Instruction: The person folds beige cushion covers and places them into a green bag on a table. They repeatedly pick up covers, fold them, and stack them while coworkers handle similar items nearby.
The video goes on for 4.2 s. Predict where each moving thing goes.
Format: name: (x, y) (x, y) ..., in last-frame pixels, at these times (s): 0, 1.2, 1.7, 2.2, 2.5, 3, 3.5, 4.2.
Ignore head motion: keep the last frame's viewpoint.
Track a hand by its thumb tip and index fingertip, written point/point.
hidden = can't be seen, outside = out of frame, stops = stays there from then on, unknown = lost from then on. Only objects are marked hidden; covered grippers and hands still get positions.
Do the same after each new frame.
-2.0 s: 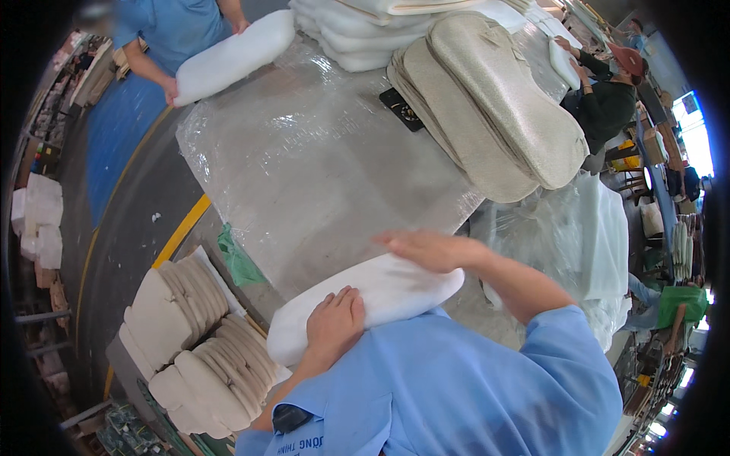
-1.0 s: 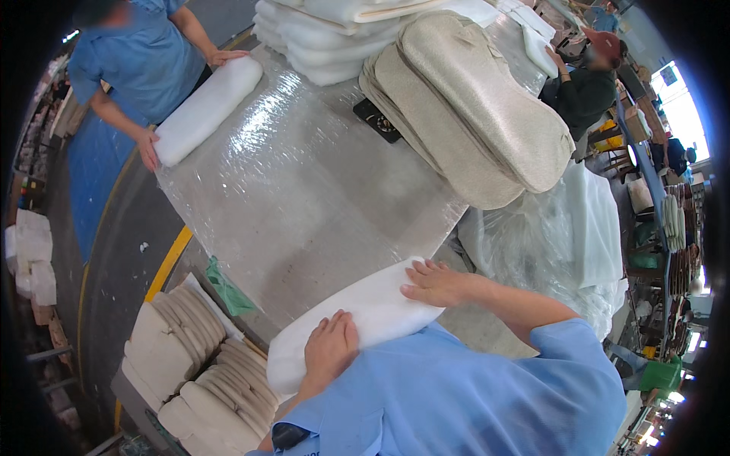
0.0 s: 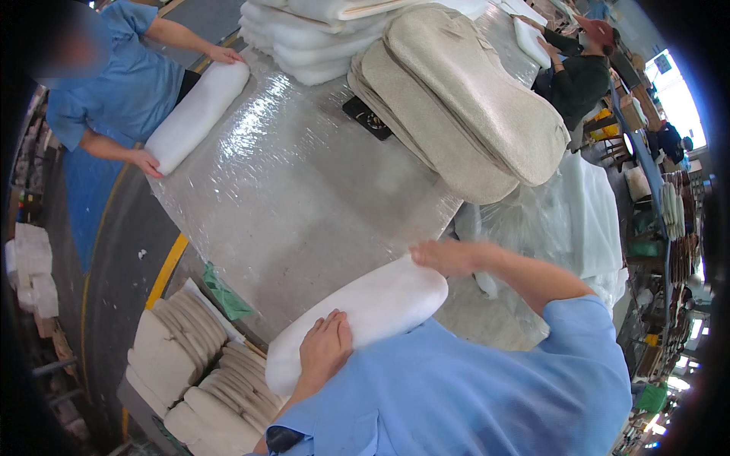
white foam cushion pad: (357, 315) (327, 317) (322, 305) (325, 304) (323, 285) (294, 267) (300, 269) (304, 273)
left hand: (342, 323)/(341, 315) (308, 310)/(295, 290) (322, 324)/(299, 303) (282, 335)/(270, 311) (270, 328)/(262, 307) (250, 300)/(258, 294) (314, 333)/(305, 307) (261, 339)/(275, 326)
right hand: (405, 262)/(404, 251) (368, 316)/(341, 285) (344, 316)/(320, 290) (334, 296)/(310, 272) (321, 348)/(319, 343) (381, 288)/(381, 279) (332, 289)/(350, 257) (330, 186)/(342, 180)

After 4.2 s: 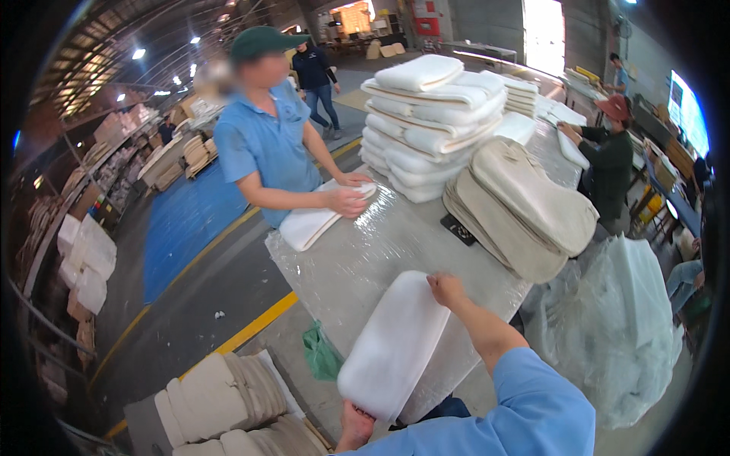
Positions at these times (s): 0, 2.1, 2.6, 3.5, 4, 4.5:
white foam cushion pad: (396, 344) (425, 354) (405, 365) (425, 374) (435, 375) (436, 373)
left hand: (343, 395)/(356, 391) (388, 385)/(371, 368) (385, 386)/(369, 375) (377, 402)/(370, 387) (393, 402)/(381, 386) (390, 402)/(379, 386)
right hand: (425, 278)/(432, 277) (493, 283)/(479, 290) (453, 309)/(456, 314) (460, 361)/(448, 347) (466, 364)/(453, 350) (463, 366)/(451, 350)

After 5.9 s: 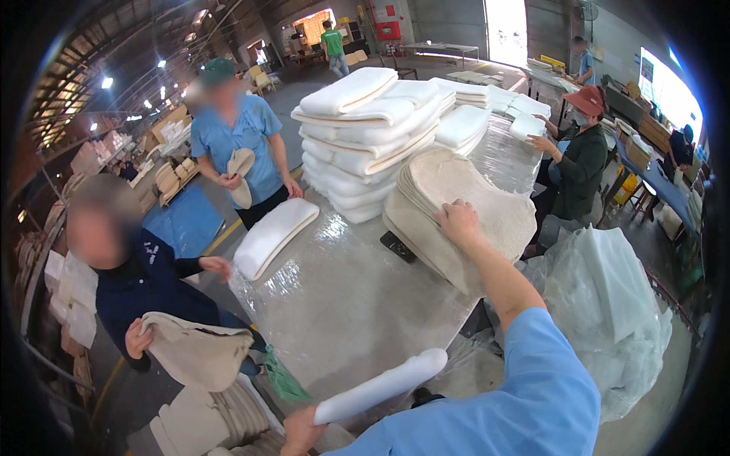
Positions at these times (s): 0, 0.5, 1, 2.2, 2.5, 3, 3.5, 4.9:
white foam cushion pad: (379, 389) (379, 379) (369, 398) (326, 407) stops
beige fabric cushion cover: (477, 199) (488, 199) (438, 228) (314, 301) (318, 351) (329, 374) (325, 368) (293, 430)
left hand: (331, 420)/(322, 408) (321, 407)/(317, 395) (333, 419)/(328, 403) (303, 325)/(299, 305) (305, 371)/(296, 365) (309, 402)/(319, 389) (332, 423)/(358, 395) (290, 415)/(299, 415)
right hand: (440, 213)/(447, 210) (471, 180)/(473, 185) (449, 150)/(447, 152) (369, 277)/(362, 267) (384, 339)/(384, 341) (387, 339)/(384, 337) (361, 315)/(355, 306) (292, 418)/(307, 414)

